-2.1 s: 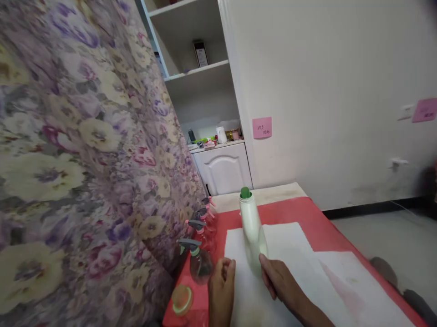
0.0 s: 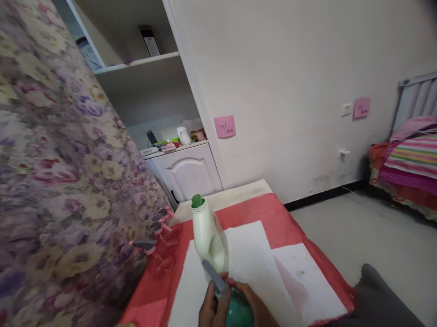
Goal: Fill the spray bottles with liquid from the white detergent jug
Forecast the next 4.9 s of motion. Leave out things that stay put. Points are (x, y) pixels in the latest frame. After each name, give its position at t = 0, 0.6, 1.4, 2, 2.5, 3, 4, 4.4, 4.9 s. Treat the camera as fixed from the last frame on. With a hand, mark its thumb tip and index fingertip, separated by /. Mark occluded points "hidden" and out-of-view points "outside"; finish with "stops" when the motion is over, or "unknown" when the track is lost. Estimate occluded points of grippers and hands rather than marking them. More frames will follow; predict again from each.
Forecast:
green translucent spray bottle: (239, 311) (239, 326) (233, 323) (227, 318) (229, 315) (230, 317) (229, 311) (235, 302) (237, 301)
gray and green spray head with tube: hidden (219, 281) (203, 278) (188, 282) (183, 283) (183, 281) (161, 286) (90, 314) (160, 298)
right hand: (233, 309)/(228, 284) outside/(230, 287) outside/(228, 302) outside/(225, 292) outside/(233, 285) outside/(240, 287) outside/(245, 284) (257, 306)/(247, 283) (259, 300)/(249, 283)

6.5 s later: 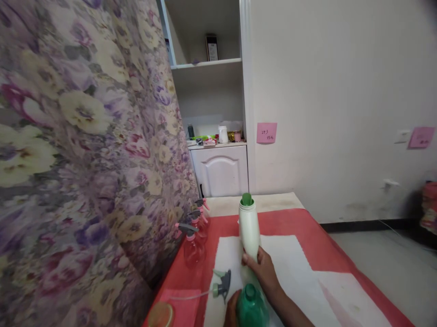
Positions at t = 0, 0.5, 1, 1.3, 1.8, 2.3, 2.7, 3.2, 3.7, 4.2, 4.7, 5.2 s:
white detergent jug: (249, 234) (280, 238) (300, 258) (300, 257) (300, 258) (301, 256) (325, 277) (328, 279) (327, 281) (327, 277) (327, 273) (328, 271)
green translucent spray bottle: hidden (250, 312) (249, 283) (255, 276) stops
right hand: (244, 254)/(246, 257) (289, 236)/(296, 256) (315, 265)/(324, 286) (314, 263)/(322, 284) (317, 261)/(324, 289) (310, 247)/(323, 268) (319, 264)/(329, 271) (319, 272)/(324, 271) (316, 271)/(319, 267) (307, 269)/(319, 260) (305, 267)/(316, 256) (304, 266)/(314, 255)

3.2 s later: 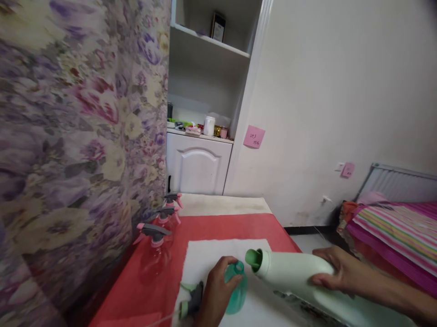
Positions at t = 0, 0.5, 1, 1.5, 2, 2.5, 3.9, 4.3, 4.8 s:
white detergent jug: (314, 286) (313, 287) (313, 283) (315, 281) (316, 279) stops
right hand: (311, 280)/(312, 278) (308, 279)/(309, 274) (302, 278)/(308, 267) (302, 276)/(307, 263) stops

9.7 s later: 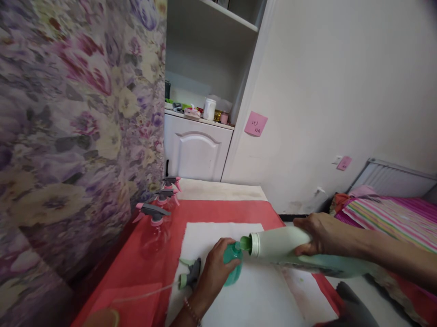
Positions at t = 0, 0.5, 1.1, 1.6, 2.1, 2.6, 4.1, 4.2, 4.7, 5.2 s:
white detergent jug: (309, 253) (310, 253) (310, 253) (309, 259) (307, 272) (265, 221) (248, 213) stops
green translucent spray bottle: (232, 263) (232, 263) (232, 264) (232, 263) (231, 263) (231, 261) (232, 264) (237, 264) (248, 290) (249, 289)
gray and green spray head with tube: (192, 272) (192, 272) (192, 272) (192, 272) (192, 272) (192, 272) (195, 275) (196, 275) (196, 268) (224, 234)
left hand: (234, 262)/(237, 245) (235, 262)/(238, 246) (234, 262)/(238, 245) (234, 262)/(237, 245) (233, 260)/(236, 244) (231, 261)/(232, 243) (189, 287)/(194, 277) (185, 290)/(193, 278) (183, 281)/(189, 273) (230, 253)/(220, 242)
right hand: (295, 253)/(303, 241) (294, 252)/(303, 241) (294, 253)/(304, 242) (296, 256)/(300, 245) (299, 263)/(303, 257) (273, 215)/(278, 223) (229, 282)/(238, 247) (233, 283)/(242, 248) (246, 316)/(254, 270) (244, 313)/(254, 267)

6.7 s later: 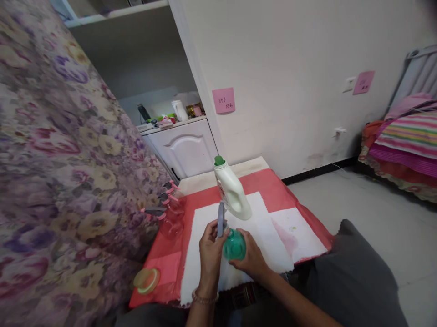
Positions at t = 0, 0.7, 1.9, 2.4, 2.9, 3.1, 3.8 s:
green translucent spray bottle: (234, 246) (236, 247) (231, 253) (229, 255) (227, 251) (229, 251) (230, 258)
left hand: (228, 229)/(222, 223) (231, 233)/(227, 231) (231, 245)/(227, 234) (225, 227)/(223, 231) stops
right hand: (231, 262)/(237, 231) (232, 261)/(237, 232) (230, 238)/(224, 232) (230, 238)/(225, 234) (224, 240)/(222, 238) (225, 238)/(227, 236) (224, 235)/(222, 233)

